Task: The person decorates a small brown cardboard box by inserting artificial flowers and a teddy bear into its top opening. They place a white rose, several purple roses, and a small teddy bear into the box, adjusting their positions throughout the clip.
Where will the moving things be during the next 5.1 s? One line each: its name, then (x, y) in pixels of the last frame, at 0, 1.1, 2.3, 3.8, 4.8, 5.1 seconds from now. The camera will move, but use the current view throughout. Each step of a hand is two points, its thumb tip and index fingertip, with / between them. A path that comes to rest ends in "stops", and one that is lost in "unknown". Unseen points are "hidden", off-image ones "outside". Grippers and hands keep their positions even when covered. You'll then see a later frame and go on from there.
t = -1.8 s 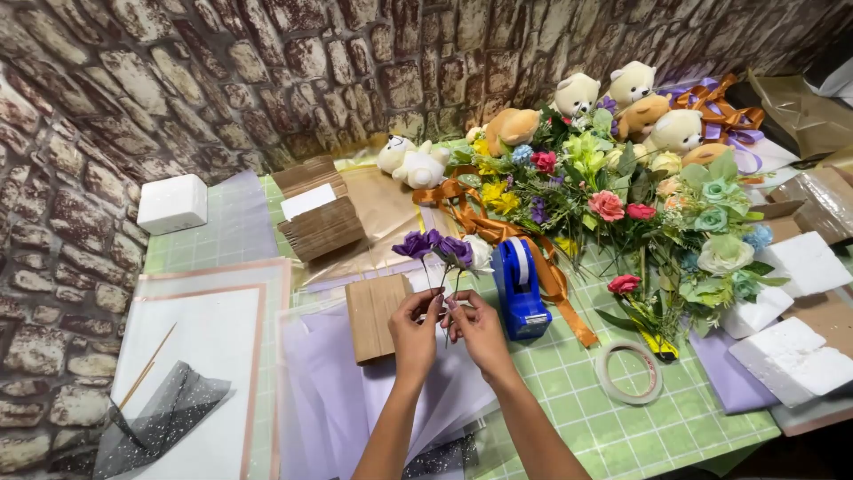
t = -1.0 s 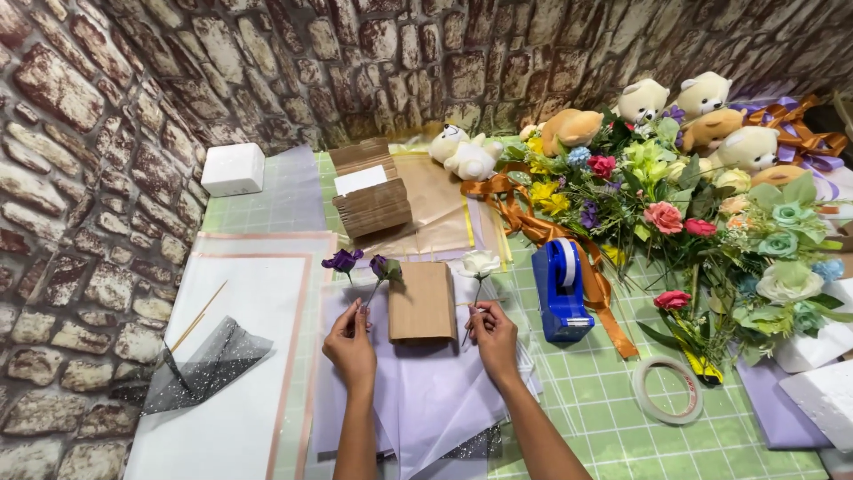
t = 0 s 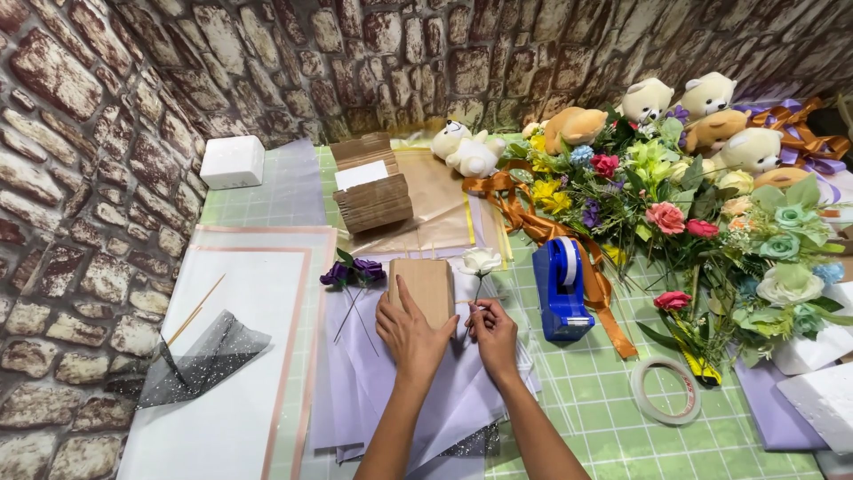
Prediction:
small brown cardboard box: (424, 293) (415, 314) (413, 324) stops
white artificial rose: (481, 261) (496, 266) (516, 305) (518, 314) (506, 303) (501, 305)
left hand: (456, 321)/(398, 279) (409, 361)/(403, 274) (403, 367)/(406, 290) stops
right hand: (473, 306)/(470, 304) (480, 304)/(476, 307) (467, 312)/(470, 310) (465, 319)/(469, 320) (456, 315)/(462, 315) (453, 316)/(460, 317)

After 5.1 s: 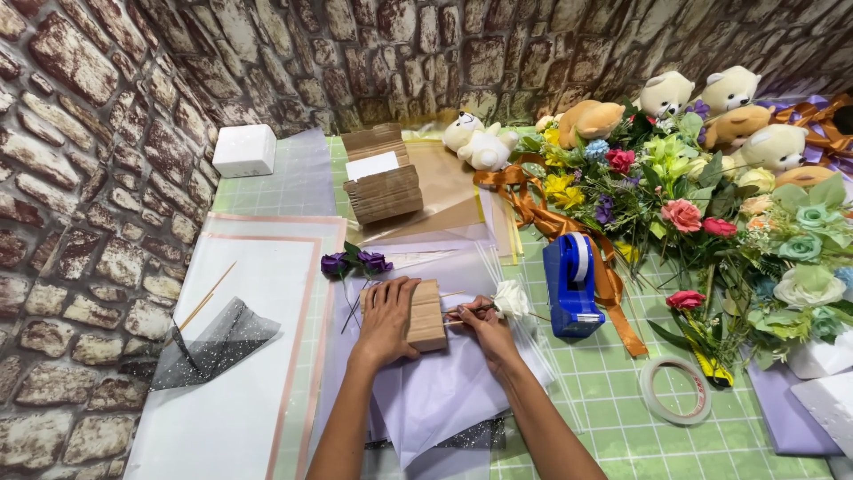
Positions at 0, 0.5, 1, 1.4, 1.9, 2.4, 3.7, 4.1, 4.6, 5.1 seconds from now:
left hand: (413, 359)/(418, 282) (414, 355)/(416, 280) (417, 351)/(413, 276) (428, 347)/(416, 275) stops
right hand: (461, 309)/(469, 310) (449, 304)/(452, 305) (504, 301)/(512, 301) (471, 301)/(472, 303) (465, 308)/(455, 307) (468, 306)/(465, 307) (452, 305)/(446, 310) (458, 304)/(461, 307) stops

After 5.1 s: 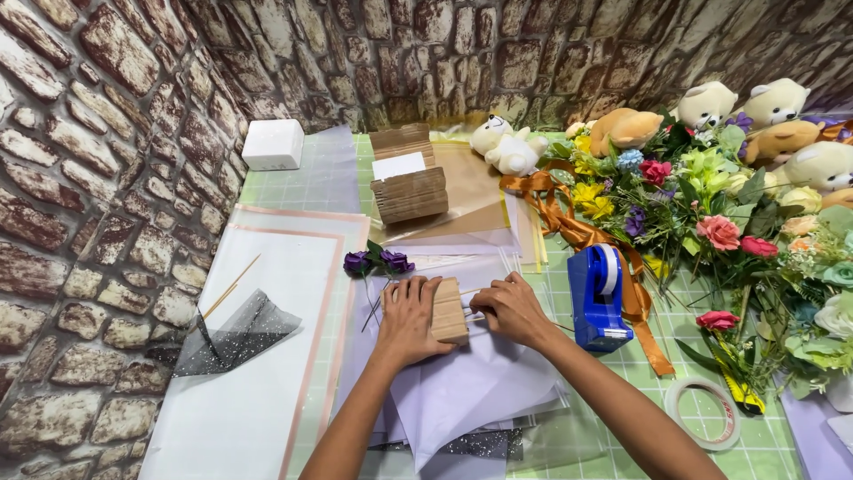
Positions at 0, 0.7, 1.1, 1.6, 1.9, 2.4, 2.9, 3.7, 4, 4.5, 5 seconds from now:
right hand: (480, 307)/(481, 315) (469, 311)/(472, 312) (481, 311)/(479, 308) (471, 307)/(476, 308) (464, 307)/(470, 310) (489, 314)/(488, 284) (481, 309)/(477, 290) (471, 312)/(468, 288) (493, 308)/(507, 289) (487, 332)/(493, 305) (487, 322)/(504, 291)

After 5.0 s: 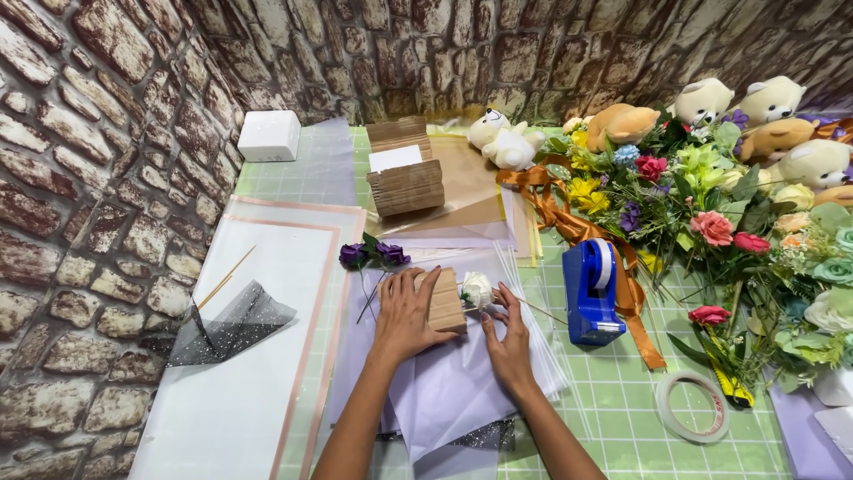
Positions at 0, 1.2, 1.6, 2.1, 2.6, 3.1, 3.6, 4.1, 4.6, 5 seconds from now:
small brown cardboard box: (444, 301) (468, 313) (464, 309) (457, 305) (454, 307) (455, 303) (455, 303) (455, 303) (449, 304) (445, 292)
white artificial rose: (476, 288) (470, 249) (464, 246) (445, 252) stops
purple artificial rose with leaf: (391, 253) (391, 253) (391, 253) (391, 253) (391, 253) (390, 226) (514, 267) (530, 268) (551, 275) (551, 274)
purple artificial rose: (350, 256) (350, 256) (350, 256) (350, 256) (350, 256) (343, 230) (471, 249) (379, 262) stops
left hand: (460, 336)/(437, 269) (459, 319)/(443, 297) (454, 318)/(428, 290) (428, 323)/(419, 304) (370, 311)/(362, 301) (374, 297)/(374, 292) (461, 313)/(462, 310) (429, 308)/(403, 285) (451, 317)/(444, 286) (478, 308)/(428, 272)
right hand: (483, 314)/(500, 283) (488, 319)/(498, 286) (482, 320)/(503, 282) (482, 316)/(489, 289) (484, 318)/(488, 290) (490, 316)/(492, 291) (475, 307)/(472, 298) (492, 298)/(488, 305) (513, 302)/(509, 305) (512, 300)/(507, 302)

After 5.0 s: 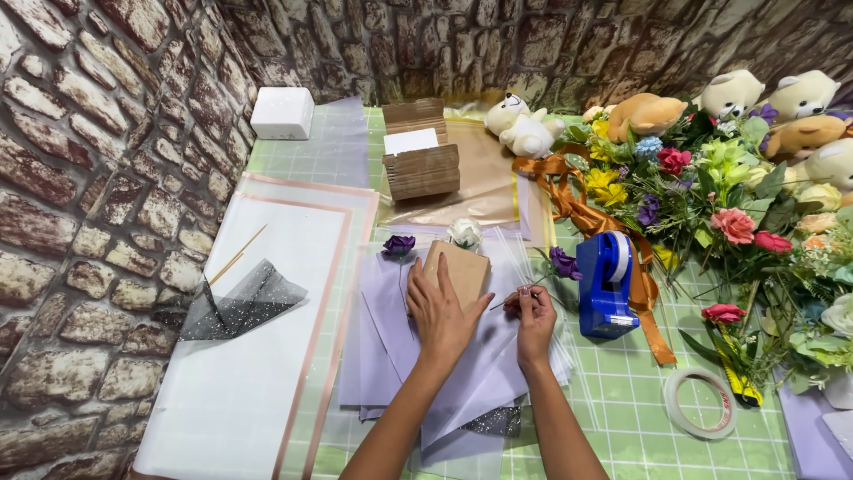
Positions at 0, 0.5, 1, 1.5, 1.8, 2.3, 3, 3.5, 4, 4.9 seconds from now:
small brown cardboard box: (460, 277) (448, 282) (439, 290) (437, 291) (437, 292) (441, 294) stops
purple artificial rose with leaf: (565, 264) (568, 271) (562, 283) (550, 282) (552, 281) (545, 281) (540, 284) (528, 286) stops
left hand: (493, 295)/(443, 257) (440, 328)/(427, 246) (423, 332)/(432, 253) (422, 334)/(430, 256) (422, 334)/(431, 258) (424, 334)/(434, 259) (442, 330)/(437, 257) stops
right hand: (525, 288)/(520, 290) (518, 283)/(518, 285) (517, 281)/(512, 284) (501, 285)/(499, 289) (503, 284)/(498, 291) (495, 285)/(492, 293) (487, 295)/(486, 299) (475, 297)/(476, 298) (496, 288)/(492, 288) (503, 287)/(503, 290)

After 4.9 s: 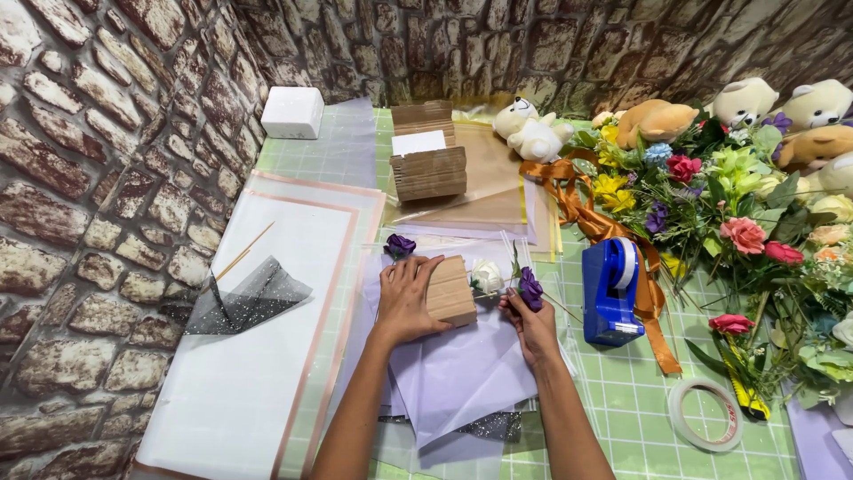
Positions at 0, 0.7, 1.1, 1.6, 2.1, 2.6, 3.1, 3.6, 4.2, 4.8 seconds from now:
purple artificial rose with leaf: (530, 288) (530, 279) (524, 273) hidden hidden hidden hidden hidden hidden (505, 296)
right hand: (508, 291)/(507, 294) (525, 294)/(539, 277) (502, 297)/(506, 293) (509, 293)/(511, 296) (514, 295)/(517, 299) (514, 291)/(518, 301) (509, 291)/(509, 303) (496, 295)/(497, 304) (486, 299)/(486, 304) (502, 312)/(501, 288)

